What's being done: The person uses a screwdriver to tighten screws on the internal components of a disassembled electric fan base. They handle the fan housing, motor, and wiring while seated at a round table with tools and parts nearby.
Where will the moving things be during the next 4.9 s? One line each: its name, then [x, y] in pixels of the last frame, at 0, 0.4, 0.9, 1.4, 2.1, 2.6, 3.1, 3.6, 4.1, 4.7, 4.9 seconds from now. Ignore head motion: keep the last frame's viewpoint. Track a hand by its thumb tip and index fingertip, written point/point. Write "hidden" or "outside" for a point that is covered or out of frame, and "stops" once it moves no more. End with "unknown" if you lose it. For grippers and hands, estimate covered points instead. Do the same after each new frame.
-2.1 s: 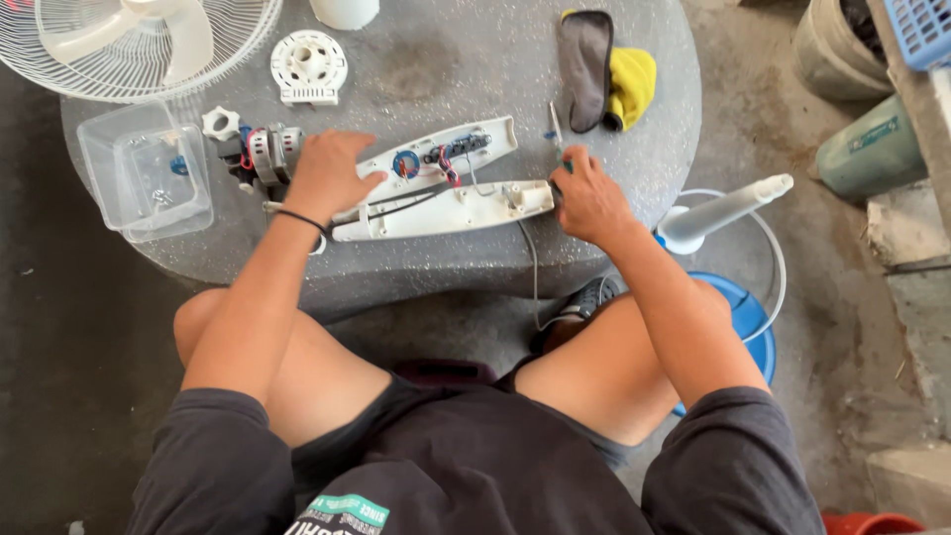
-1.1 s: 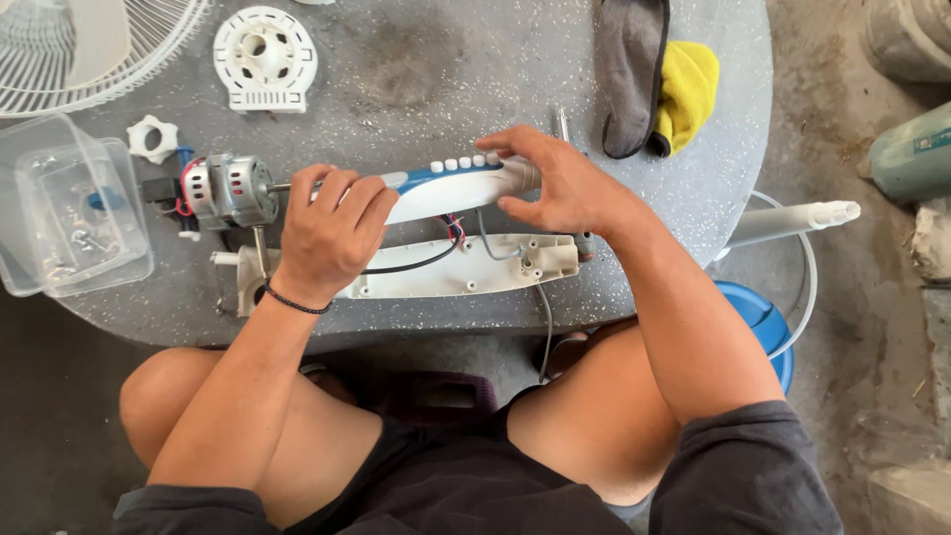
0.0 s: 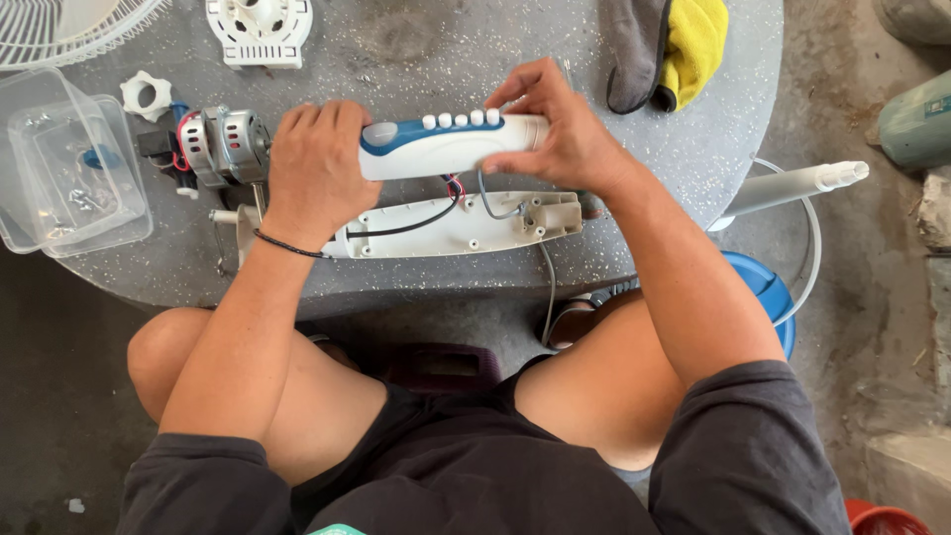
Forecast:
left hand: [371, 144]/[365, 123] [372, 149]/[366, 125] [363, 151]/[366, 129] [376, 158]/[368, 131] [373, 155]/[368, 132] [374, 156]/[368, 133] [371, 158]/[367, 133] [374, 158]/[370, 135] [382, 157]/[370, 139] [386, 168]/[371, 146] [393, 172]/[370, 156]
right hand: [487, 170]/[498, 94] [490, 175]/[487, 108] [481, 186]/[442, 128] [493, 177]/[499, 111] [501, 183]/[491, 105] [502, 182]/[484, 125] [500, 179]/[497, 118] [478, 185]/[467, 122] [493, 179]/[492, 96] [502, 171]/[503, 109] [535, 136]/[552, 76]

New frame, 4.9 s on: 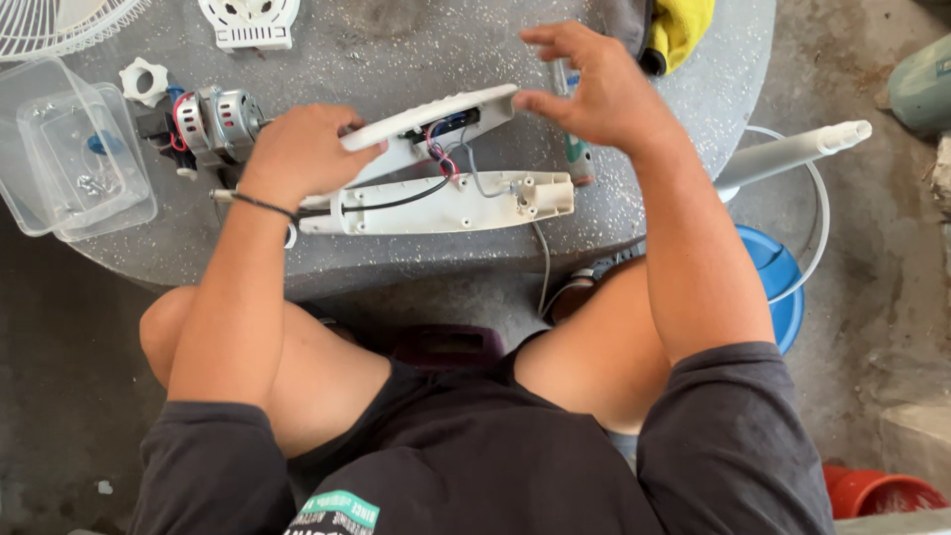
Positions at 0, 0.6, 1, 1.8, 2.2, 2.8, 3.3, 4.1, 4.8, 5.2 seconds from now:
green-handled screwdriver: [571, 131] [632, 87] [431, 258] [410, 260] [405, 266] [402, 273] [392, 283] [402, 273] [396, 277] [393, 315]
left hand: [382, 150]/[359, 135] [380, 155]/[365, 125] [390, 149]/[368, 136] [385, 144]/[363, 140] [386, 145]/[364, 141] [387, 143]/[364, 138] [387, 142]/[365, 140] [392, 143]/[368, 139] [397, 147]/[365, 143] [407, 159]/[382, 151]
right hand: [519, 104]/[534, 42] [631, 102]/[649, 91] [460, 247]/[463, 211] [444, 235]/[446, 196] [450, 229]/[441, 194] [462, 230]/[433, 192] [433, 217]/[432, 196] [446, 219]/[442, 183] [432, 212]/[429, 183] [449, 234]/[444, 206]

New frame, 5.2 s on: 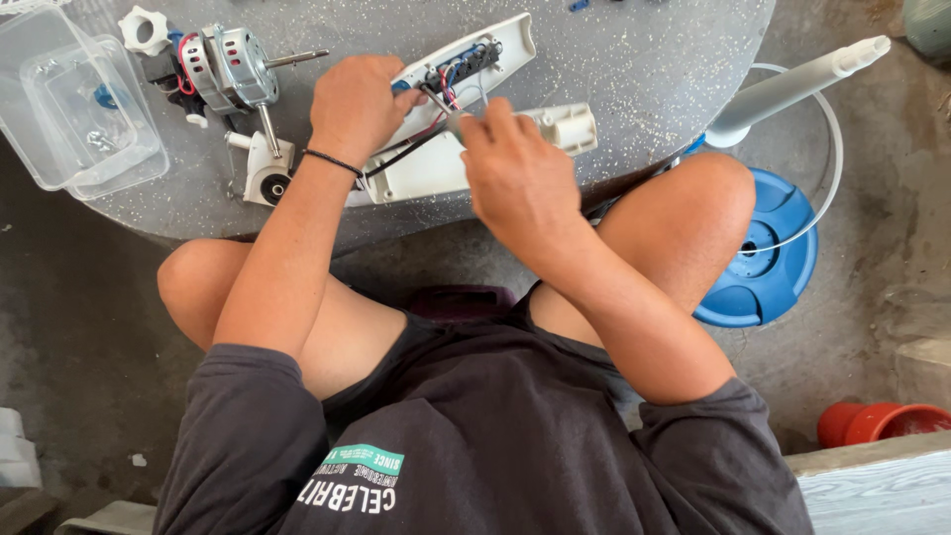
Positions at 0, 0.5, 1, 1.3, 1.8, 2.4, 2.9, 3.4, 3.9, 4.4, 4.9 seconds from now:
white and blue fan housing half with buttons: [428, 85] [428, 84] [440, 69] [433, 66] [423, 77] [423, 65] [425, 65] [424, 61] [437, 75] stops
green-handled screwdriver: [456, 123] [615, 50] [603, 36] outside outside outside outside outside outside [607, 29] [490, 72]
left hand: [422, 97]/[396, 90] [427, 100]/[396, 87] [416, 83]/[413, 61] [407, 75]/[414, 44] [405, 90]/[401, 34] [389, 51]/[402, 22] [397, 42]/[402, 21] [393, 44]/[401, 24] [421, 81]/[403, 70] [408, 90]/[392, 65] [422, 96]/[399, 78]
right hand: [471, 157]/[466, 125] [620, 84]/[626, 52] [582, 68]/[596, 34] [505, 87]/[493, 17] [495, 100]/[479, 39] [499, 95]/[500, 32] [492, 100]/[458, 31] [496, 92]/[500, 23] [508, 12]/outside [596, 89]/[634, 59] [503, 158]/[508, 122]

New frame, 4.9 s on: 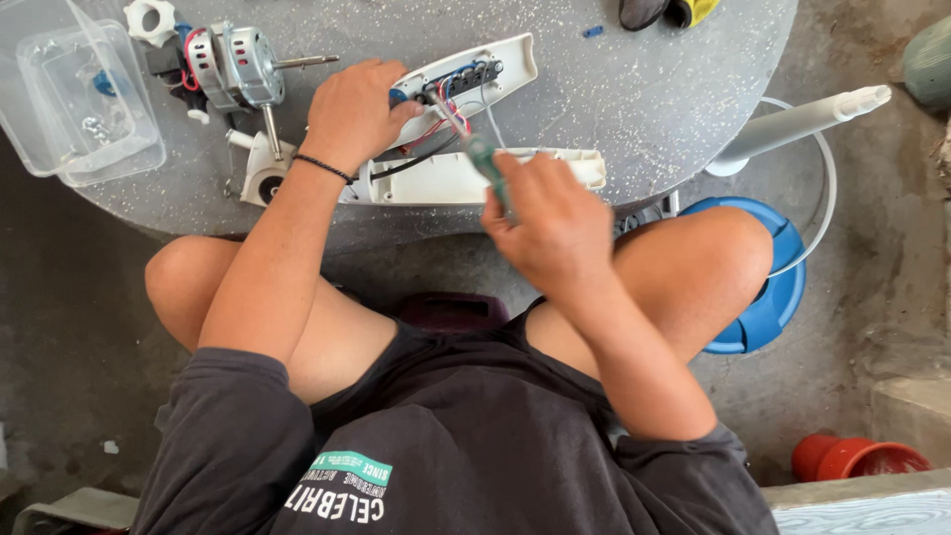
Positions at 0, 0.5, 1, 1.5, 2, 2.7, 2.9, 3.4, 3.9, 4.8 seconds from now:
green-handled screwdriver: [481, 156] [452, 162] [449, 159] [448, 145] [447, 139] [572, 116] [568, 117] [570, 120] [555, 109] [572, 115]
right hand: [498, 187]/[505, 153] [474, 187]/[475, 159] [474, 185]/[478, 160] [480, 167]/[475, 135] [474, 166]/[475, 158] [563, 133]/[571, 104] [555, 140]/[561, 112] [556, 142]/[562, 112] [545, 130]/[561, 101] [566, 123]/[582, 98]

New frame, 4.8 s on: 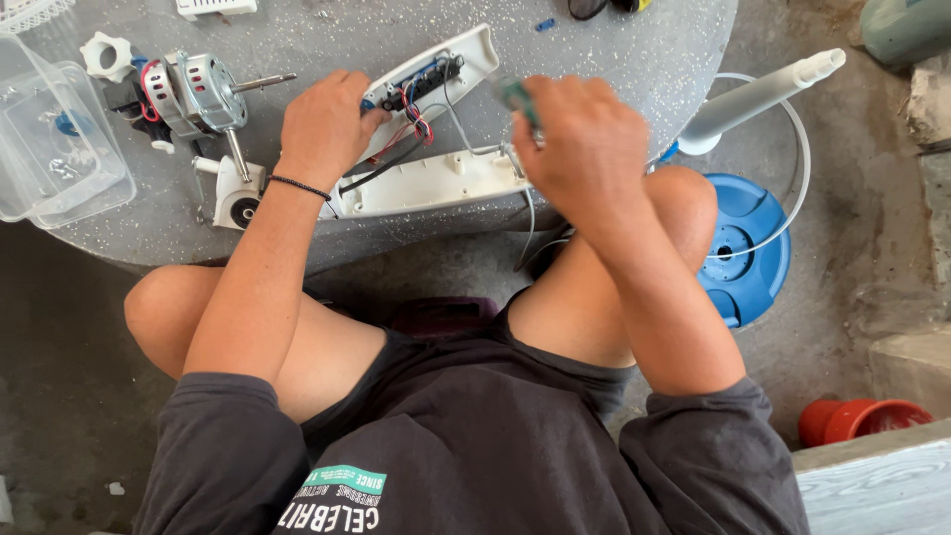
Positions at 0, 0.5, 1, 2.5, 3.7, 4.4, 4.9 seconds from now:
white and blue fan housing half with buttons: [401, 95] [385, 107] stops
green-handled screwdriver: [517, 98] [562, 63] [536, 69] [520, 76] stops
clear plastic tub of screws: [45, 131] [45, 131] [45, 131] [45, 131] [45, 131] [63, 116] [48, 127]
left hand: [387, 115]/[363, 99] [307, 109]/[288, 60] [247, 137]/[234, 123] outside outside [46, 167]/[35, 171] outside
right hand: [523, 111]/[536, 85] [572, 104]/[587, 55] [548, 92]/[560, 52] [417, 3]/outside [336, 11]/[330, 7] stops

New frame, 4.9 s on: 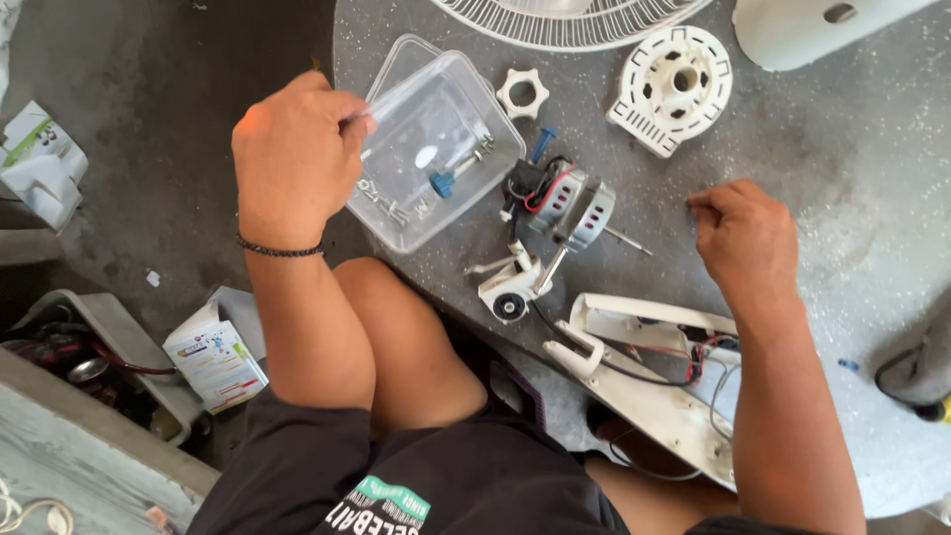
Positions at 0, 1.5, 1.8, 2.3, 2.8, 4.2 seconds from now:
clear plastic tub of screws: [431, 152] [848, 231] [865, 250] stops
left hand: [366, 118]/[362, 113] [831, 154]/[821, 148] [823, 174]/[845, 141] [643, 214]/[649, 199] [698, 208]/[693, 201] [655, 298]/[665, 293]
right hand: [700, 207]/[693, 202] [935, 403]/outside [938, 400]/outside [908, 378]/[928, 385] [906, 381]/[923, 390] [878, 375]/[889, 383]

